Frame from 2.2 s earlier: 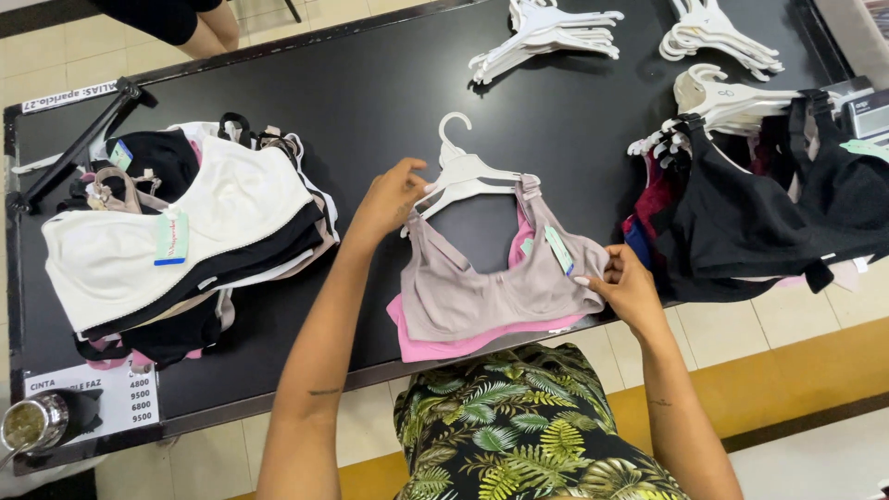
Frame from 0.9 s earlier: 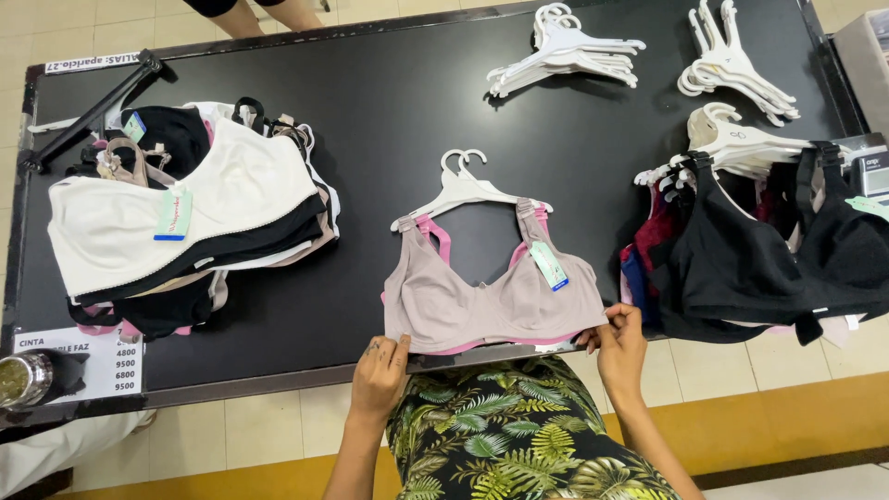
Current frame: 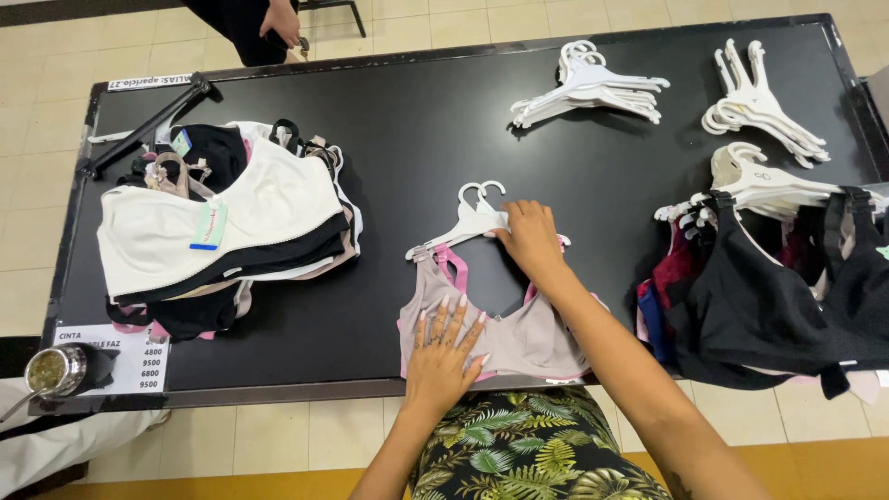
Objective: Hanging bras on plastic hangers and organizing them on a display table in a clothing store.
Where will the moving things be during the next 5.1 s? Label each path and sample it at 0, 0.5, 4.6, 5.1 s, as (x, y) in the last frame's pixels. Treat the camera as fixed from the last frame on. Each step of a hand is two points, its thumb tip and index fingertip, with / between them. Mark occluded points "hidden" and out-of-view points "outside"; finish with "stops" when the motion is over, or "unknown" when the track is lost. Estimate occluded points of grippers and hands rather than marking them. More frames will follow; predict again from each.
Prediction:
white plastic hanger: (757, 107) (757, 107) (757, 107) (653, 81)
right hand: (492, 230)/(503, 206) (512, 207)/(515, 207) (813, 117)/(797, 117) (769, 84)/(769, 69)

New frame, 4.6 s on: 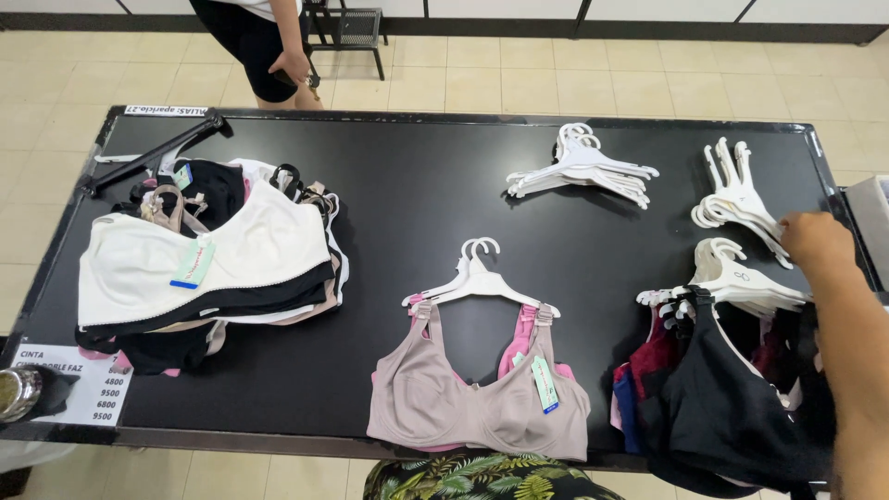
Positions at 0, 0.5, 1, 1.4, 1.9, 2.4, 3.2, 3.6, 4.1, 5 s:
white bra: (206, 257) (206, 257) (206, 257) (216, 257) (225, 254) (201, 260) (478, 406) (475, 377) (472, 378) (471, 371)
white plastic hanger: (743, 201) (646, 176) (518, 143) (333, 190) (298, 184) (256, 162) (622, 373) (558, 318) (515, 269) (490, 267)
right hand: (792, 229)/(778, 225) (749, 197)/(750, 183) (485, 172)/(505, 194) (329, 232)/(343, 237) (314, 212)/(325, 227) (243, 214)/(255, 228) (599, 415)/(607, 418) (580, 345)/(570, 344) (546, 290)/(535, 286) (506, 291)/(502, 287)

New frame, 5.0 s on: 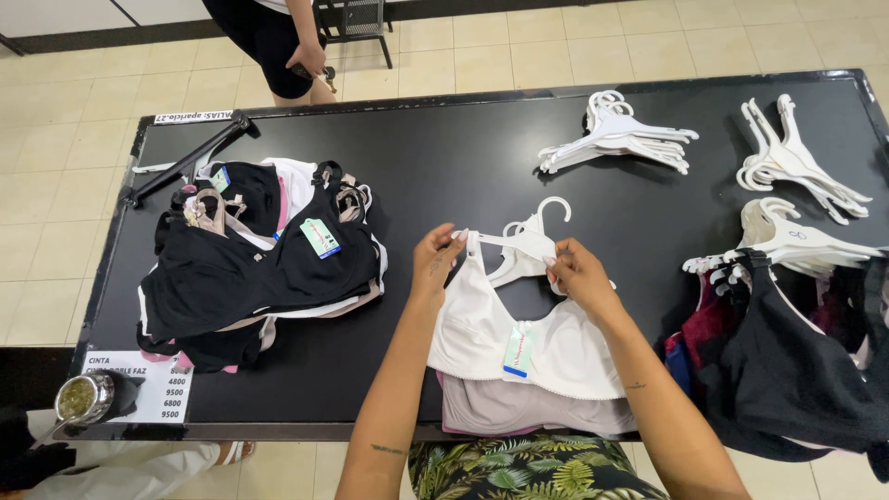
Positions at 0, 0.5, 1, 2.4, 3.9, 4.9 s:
white bra: (521, 344) (522, 348) (526, 351) (562, 375) (557, 456) (534, 384)
white plastic hanger: (531, 242) (525, 254) (529, 265) (529, 289) (507, 440) (527, 264)
left hand: (466, 231)/(457, 228) (466, 259)/(464, 259) (471, 271)/(469, 273) (470, 303)/(481, 289) (448, 429)/(456, 420) (499, 276)/(498, 254)
right hand: (550, 263)/(546, 260) (548, 272)/(540, 269) (552, 280)/(546, 276) (640, 330)/(655, 291) (616, 437)/(624, 393) (610, 356)/(613, 327)

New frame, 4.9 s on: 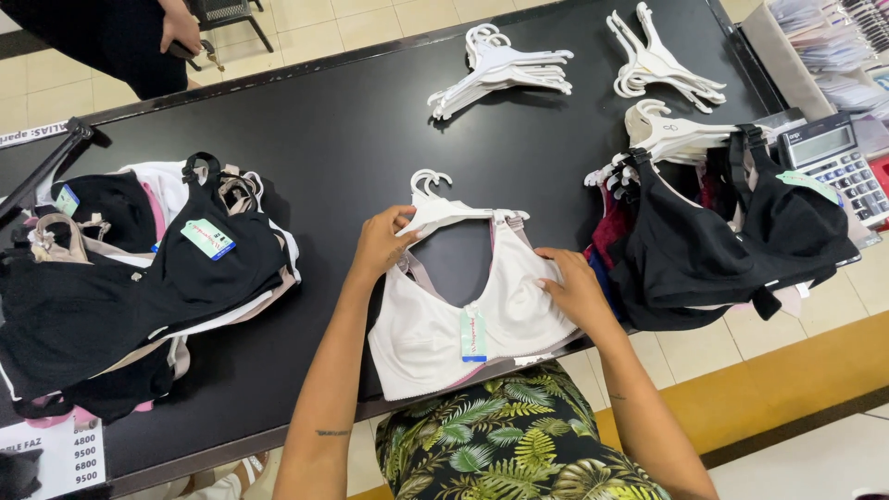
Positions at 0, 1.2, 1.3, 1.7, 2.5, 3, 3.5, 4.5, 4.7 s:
beige bra on white hanger: hidden (487, 330) (486, 312) (493, 306) (462, 231) (462, 350) (439, 277) (457, 265) (460, 242)
white bra: (472, 326) (414, 320) (368, 301) (296, 266) (260, 294) stops
white plastic hanger: (438, 211) (368, 238) (293, 247) (144, 208) (144, 262) stops
left hand: (420, 233)/(415, 212) (349, 270)/(336, 267) (294, 280)/(284, 280) (167, 255)/(160, 246) (386, 266)/(383, 253) (361, 259)/(377, 262) (349, 250)/(334, 228) (411, 231)/(412, 248) (422, 248)/(427, 254)
right hand: (541, 283)/(538, 255) (487, 216)/(485, 205) (500, 213)/(498, 203) (528, 207)/(526, 198) (542, 230)/(536, 207) (490, 277)/(512, 310) (489, 256)/(517, 292) (572, 153)/(582, 139) (530, 165)/(524, 172)

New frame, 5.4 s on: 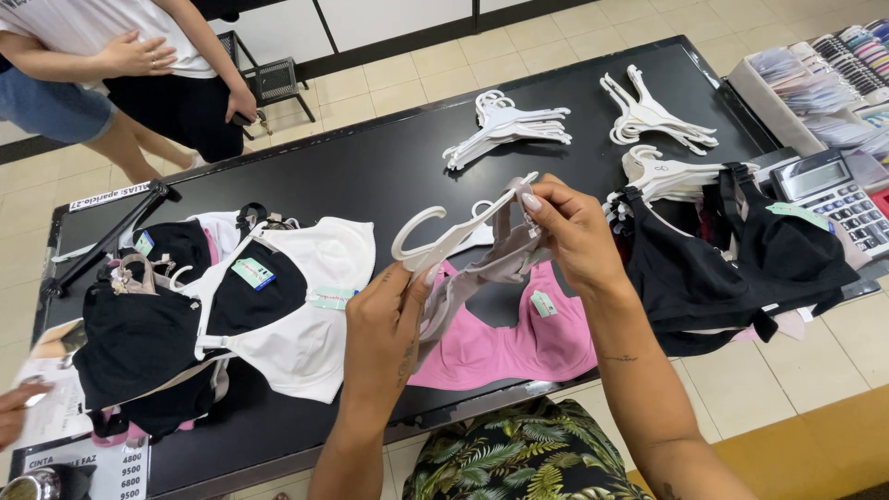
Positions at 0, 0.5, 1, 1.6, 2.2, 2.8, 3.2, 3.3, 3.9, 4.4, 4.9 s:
beige bra on white hanger: (479, 275) (456, 287) (391, 328) (299, 332) stops
pink bra on white hanger: (511, 347) (511, 347) (514, 343) (499, 321) (489, 302) (473, 305) (470, 306) (471, 306) (465, 310) (468, 301) (433, 284)
left hand: (424, 275)/(421, 298) (422, 274)/(429, 285) (292, 294)/(305, 325) (354, 262)/(358, 255) (427, 223)/(433, 239) (409, 234)/(419, 242) (408, 235)/(419, 240) (410, 234)/(421, 239) (427, 267)/(428, 265) (446, 276)/(448, 267) (404, 245)/(411, 249)
right hand: (527, 196)/(514, 199) (518, 190)/(511, 188) (496, 220)/(499, 208) (505, 229)/(504, 218) (507, 243)/(514, 247) (498, 253)/(505, 259) (498, 254)/(505, 259) (500, 253)/(506, 258) (503, 263)/(502, 262) (481, 261)/(481, 251) (528, 207)/(537, 206)

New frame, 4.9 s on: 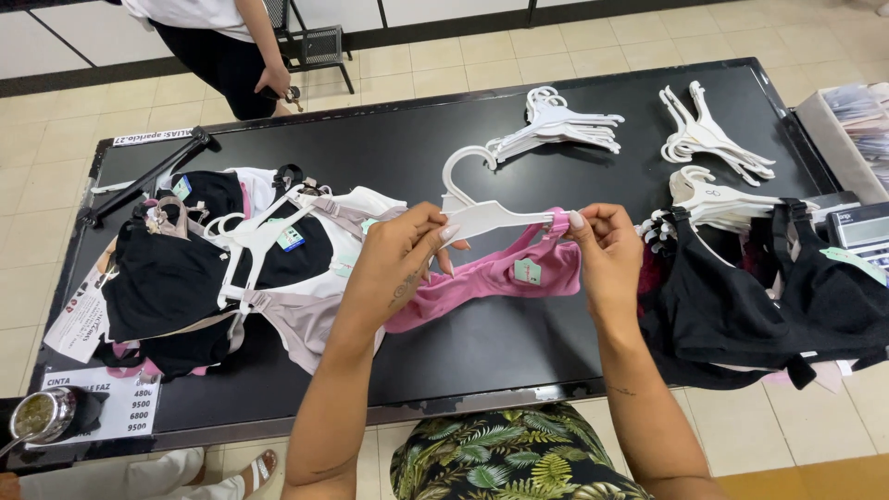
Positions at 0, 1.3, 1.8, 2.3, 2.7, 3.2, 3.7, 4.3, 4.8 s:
beige bra on white hanger: (326, 299) (326, 299) (326, 299) (351, 289) (428, 286) (511, 341) (503, 359) (437, 357) (516, 363)
pink bra on white hanger: (486, 278) (457, 254) (501, 377) (497, 350) (478, 309) (478, 309) (439, 410) (262, 453) outside
white bra: (340, 257) (340, 257) (340, 257) (340, 257) (340, 257) (340, 257) (340, 257) (332, 278) (591, 238)
white plastic hanger: (231, 247) (231, 247) (231, 247) (231, 247) (231, 247) (231, 247) (231, 247) (283, 197) (556, 232)
left hand: (451, 233)/(457, 237) (461, 264)/(473, 280) (429, 264)/(427, 247) (251, 264)/(241, 257) (341, 350)/(338, 354) (462, 260)/(461, 250) (471, 297)/(461, 270) (285, 242)/(282, 240) (525, 276)/(525, 271)
right hand: (578, 214)/(586, 214) (548, 237)/(551, 217) (563, 267)/(565, 270) (537, 238)/(549, 215) (501, 288)/(513, 218) (608, 348)/(624, 320) (509, 262)/(516, 244) (494, 252)/(501, 253) (584, 236)/(585, 208)

